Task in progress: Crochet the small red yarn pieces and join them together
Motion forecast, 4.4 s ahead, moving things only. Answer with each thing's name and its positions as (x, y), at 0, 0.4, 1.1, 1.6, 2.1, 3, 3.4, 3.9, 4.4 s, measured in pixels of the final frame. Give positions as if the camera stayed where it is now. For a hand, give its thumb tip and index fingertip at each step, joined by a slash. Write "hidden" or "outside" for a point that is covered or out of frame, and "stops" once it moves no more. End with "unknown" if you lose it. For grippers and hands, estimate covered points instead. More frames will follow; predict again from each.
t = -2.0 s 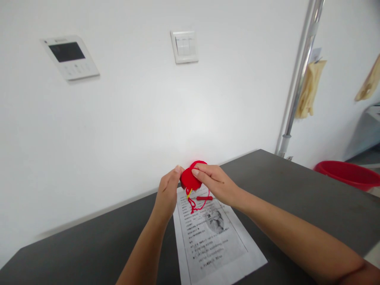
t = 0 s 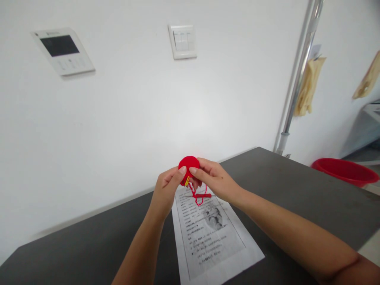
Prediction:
small red crocheted piece with yellow stitch marker: (189, 168) (187, 170) (184, 172) (186, 173) (188, 175) (189, 177) (192, 180) (193, 183) (194, 186)
left hand: (188, 167)/(193, 182) (187, 166)/(191, 178) (187, 170)/(187, 180) (179, 164)/(180, 181) (182, 166)/(180, 183) (182, 164)/(185, 180) (186, 172)/(183, 185) (188, 174)/(183, 188) (190, 176)/(184, 190)
right hand: (187, 169)/(192, 178) (184, 176)/(192, 180) (188, 176)/(193, 185) (191, 176)/(196, 184) (186, 178)/(193, 175) (189, 168)/(200, 181) (191, 166)/(194, 177) (195, 162)/(199, 172) (192, 170)/(200, 181)

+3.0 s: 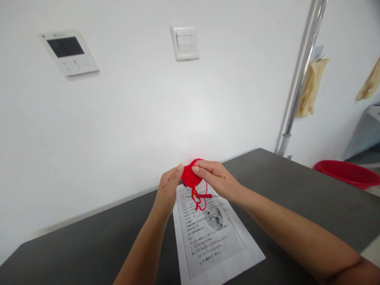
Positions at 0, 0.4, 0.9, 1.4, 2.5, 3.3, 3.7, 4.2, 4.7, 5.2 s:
small red crocheted piece with yellow stitch marker: (191, 177) (193, 179) (194, 182) (195, 186) (191, 183) (193, 184) (190, 173) (189, 177) (187, 181) (195, 182)
left hand: (184, 164)/(187, 180) (188, 171)/(184, 185) (189, 174)/(184, 187) (191, 176)/(186, 190) (187, 174)/(182, 187) (189, 175)/(184, 188) (184, 167)/(182, 182) (180, 162)/(182, 183) (185, 163)/(184, 180) (194, 174)/(188, 185)
right hand: (190, 168)/(201, 181) (192, 166)/(195, 176) (196, 161)/(200, 172) (193, 170)/(201, 181) (196, 165)/(202, 176) (194, 166)/(204, 179) (192, 166)/(201, 180) (191, 168)/(201, 183) (188, 177)/(197, 186) (189, 170)/(198, 180)

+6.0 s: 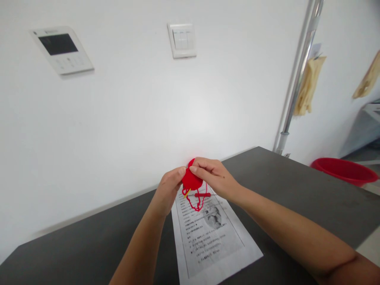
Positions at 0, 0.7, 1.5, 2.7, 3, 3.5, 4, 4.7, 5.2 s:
small red crocheted piece with yellow stitch marker: (192, 179) (197, 180) (191, 188) (191, 180) (192, 170) (193, 173) stops
left hand: (190, 169)/(190, 179) (195, 178)/(189, 184) (188, 184)/(181, 188) (187, 169)/(181, 183) (175, 159)/(178, 167) (188, 167)/(184, 183) (197, 174)/(192, 189) (203, 178)/(202, 189) (203, 179)/(202, 190)
right hand: (189, 168)/(200, 180) (188, 169)/(197, 179) (192, 177)/(195, 184) (187, 168)/(195, 178) (190, 159)/(196, 169) (189, 164)/(196, 176) (188, 164)/(193, 176) (189, 163)/(194, 177) (189, 164)/(195, 178)

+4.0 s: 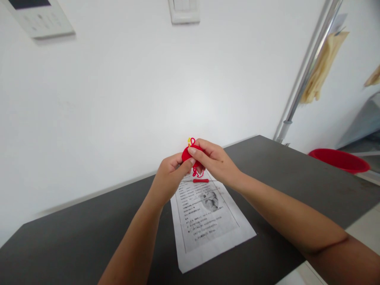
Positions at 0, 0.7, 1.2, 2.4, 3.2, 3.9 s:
left hand: (196, 159)/(190, 174) (202, 163)/(201, 174) (202, 164)/(200, 175) (185, 155)/(188, 161) (184, 156)/(184, 166) (178, 156)/(181, 163)
right hand: (187, 148)/(192, 160) (188, 147)/(193, 162) (187, 148)/(194, 163) (191, 147)/(198, 159) (197, 141)/(191, 149) (193, 149)/(198, 154)

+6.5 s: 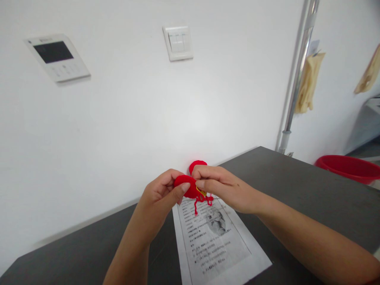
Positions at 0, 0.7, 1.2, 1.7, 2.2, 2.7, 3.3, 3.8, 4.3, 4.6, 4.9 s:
small red crocheted piece with yellow stitch marker: (186, 186) (188, 189) (188, 191) (189, 192) stops
left hand: (189, 182)/(188, 190) (191, 185)/(189, 193) (192, 187)/(189, 195) (194, 188)/(191, 197) (194, 188)/(191, 196) (195, 190)/(192, 199) (192, 186)/(191, 192) (192, 187)/(191, 194) stops
right hand: (193, 184)/(201, 195) (195, 184)/(207, 195) (194, 185)/(209, 194) (195, 185)/(210, 193) (194, 185)/(209, 195) (195, 186)/(210, 194) (195, 183)/(205, 194) (195, 183)/(206, 195) (194, 184)/(204, 194) (195, 185)/(206, 194) (195, 184)/(207, 194)

